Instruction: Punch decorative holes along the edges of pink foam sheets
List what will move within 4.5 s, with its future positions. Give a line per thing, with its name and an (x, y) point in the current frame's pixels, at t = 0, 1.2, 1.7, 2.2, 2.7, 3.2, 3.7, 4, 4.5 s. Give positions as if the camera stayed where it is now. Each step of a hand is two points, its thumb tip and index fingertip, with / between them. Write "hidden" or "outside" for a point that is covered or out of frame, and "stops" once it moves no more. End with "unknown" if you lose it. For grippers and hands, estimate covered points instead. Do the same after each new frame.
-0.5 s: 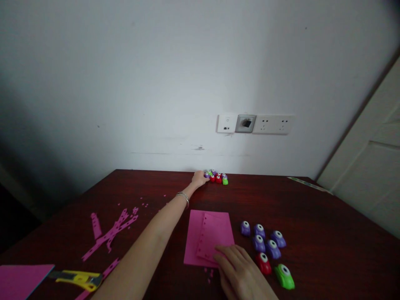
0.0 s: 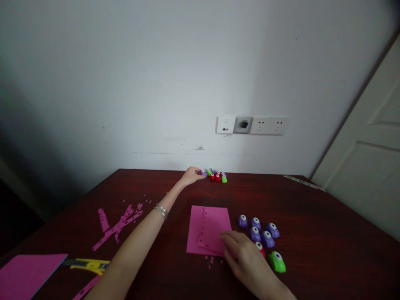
purple craft punch: (203, 172) (209, 219) (212, 219) (217, 222) (216, 250) (216, 253) (223, 244) stops
small punched pink foam sheet: (213, 228) (213, 228) (213, 228) (213, 228) (213, 228) (215, 229) (210, 226) (210, 219) (213, 220)
left hand: (206, 178)/(204, 177) (208, 226)/(209, 223) (210, 223)/(211, 225) (206, 223)/(212, 216) (204, 218)/(207, 204) (207, 216)/(208, 201) (201, 212)/(200, 214) (200, 210)/(196, 210) (201, 214)/(198, 212)
right hand: (228, 247)/(217, 241) (211, 223)/(215, 224) (211, 218)/(212, 227) (216, 224)/(220, 232) (219, 255)/(217, 255) (220, 258)/(216, 253) (224, 249)/(223, 248) (222, 251)/(220, 249) (222, 248)/(224, 253)

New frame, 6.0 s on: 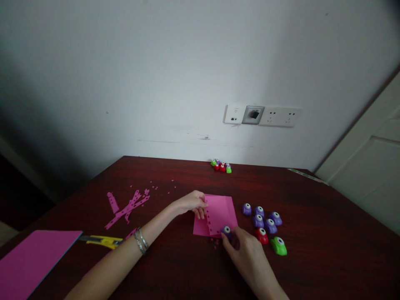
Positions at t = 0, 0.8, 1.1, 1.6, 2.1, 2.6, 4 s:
left hand: (210, 207)/(206, 205) (214, 233)/(221, 209) (213, 236)/(221, 209) (212, 235)/(222, 211) (198, 194)/(201, 188) (200, 196)/(202, 192) (225, 222)/(217, 237)
right hand: (225, 233)/(230, 244) (223, 236)/(231, 242) (226, 240)/(231, 245) (223, 241)/(228, 245) (223, 243)/(230, 247) (221, 241)/(227, 246) (221, 222)/(226, 240)

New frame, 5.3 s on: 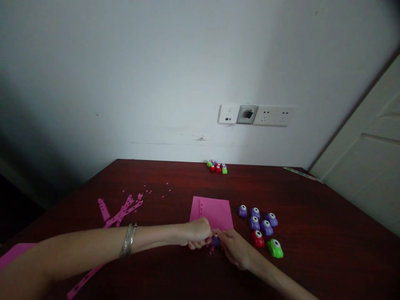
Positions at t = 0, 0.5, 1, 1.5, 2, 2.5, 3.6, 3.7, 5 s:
purple craft punch: (216, 240) (216, 240) (216, 241) (215, 240) (216, 237) (216, 238) (289, 222) (290, 229) (282, 239)
right hand: (213, 228)/(216, 247) (214, 228)/(211, 247) (215, 228)/(216, 247) (218, 224)/(228, 244) (215, 242)/(222, 242) (214, 240)/(219, 242) (282, 225)/(288, 230) (284, 230)/(289, 237) (238, 248)/(244, 260)

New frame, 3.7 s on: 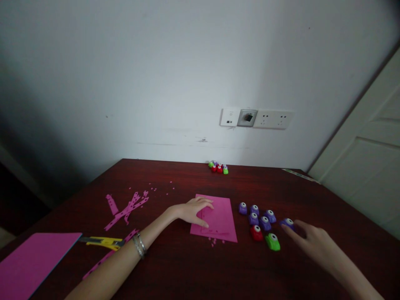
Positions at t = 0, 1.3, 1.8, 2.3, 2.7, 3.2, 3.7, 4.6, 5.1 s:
purple craft punch: (288, 224) (280, 233) stops
green craft punch: (211, 164) (211, 164) (211, 163) (211, 162) (209, 160) (210, 177) (217, 198) (221, 197) (228, 222)
left hand: (208, 231)/(215, 209) (206, 170)/(207, 168) (213, 164)/(211, 166) (214, 165)/(213, 167) (212, 162)/(208, 165) (211, 180)/(210, 176) (217, 201)/(217, 198) (219, 201)/(222, 197) (211, 217)/(213, 205)
right hand: (282, 224)/(286, 231) (239, 240)/(244, 251) (234, 247)/(237, 258) (234, 247)/(236, 257) (235, 245)/(235, 254) (240, 232)/(244, 245) (225, 208)/(224, 208) (219, 199)/(218, 198) (228, 223)/(229, 226)

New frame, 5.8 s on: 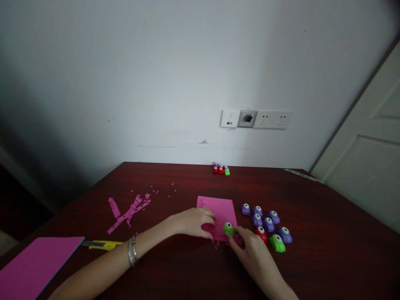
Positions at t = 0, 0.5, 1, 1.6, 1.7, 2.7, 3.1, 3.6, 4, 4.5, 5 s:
green craft punch: (229, 229) (234, 229) (237, 232) (237, 232) (237, 232) (241, 232) (241, 233) (239, 234) stops
left hand: (213, 240)/(218, 228) (212, 239)/(218, 231) (212, 239)/(219, 230) (212, 237)/(217, 235) (212, 237)/(217, 235) (213, 226)/(218, 223) (213, 226)/(218, 224) (214, 228)/(219, 226) stops
right hand: (230, 235)/(229, 233) (234, 234)/(233, 235) (237, 237)/(235, 236) (235, 234)/(235, 241) (235, 234)/(236, 242) (238, 232)/(246, 246) (238, 231)/(246, 247) (237, 232)/(244, 247) (236, 235)/(243, 249) stops

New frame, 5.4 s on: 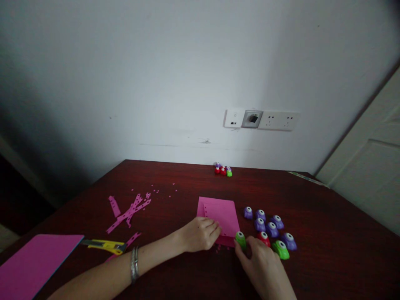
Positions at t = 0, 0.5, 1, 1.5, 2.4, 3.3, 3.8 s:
green craft punch: (240, 239) (240, 239) (236, 239) (232, 236) (229, 236) stops
left hand: (216, 233)/(220, 230) (216, 233)/(221, 230) (218, 234)/(221, 231) (216, 237)/(218, 233) (212, 236)/(220, 215) stops
right hand: (238, 242)/(244, 252) (237, 241)/(244, 252) (233, 242)/(240, 252) (232, 241)/(235, 243) (233, 242)/(232, 242) (233, 243)/(227, 238) (234, 244)/(228, 235)

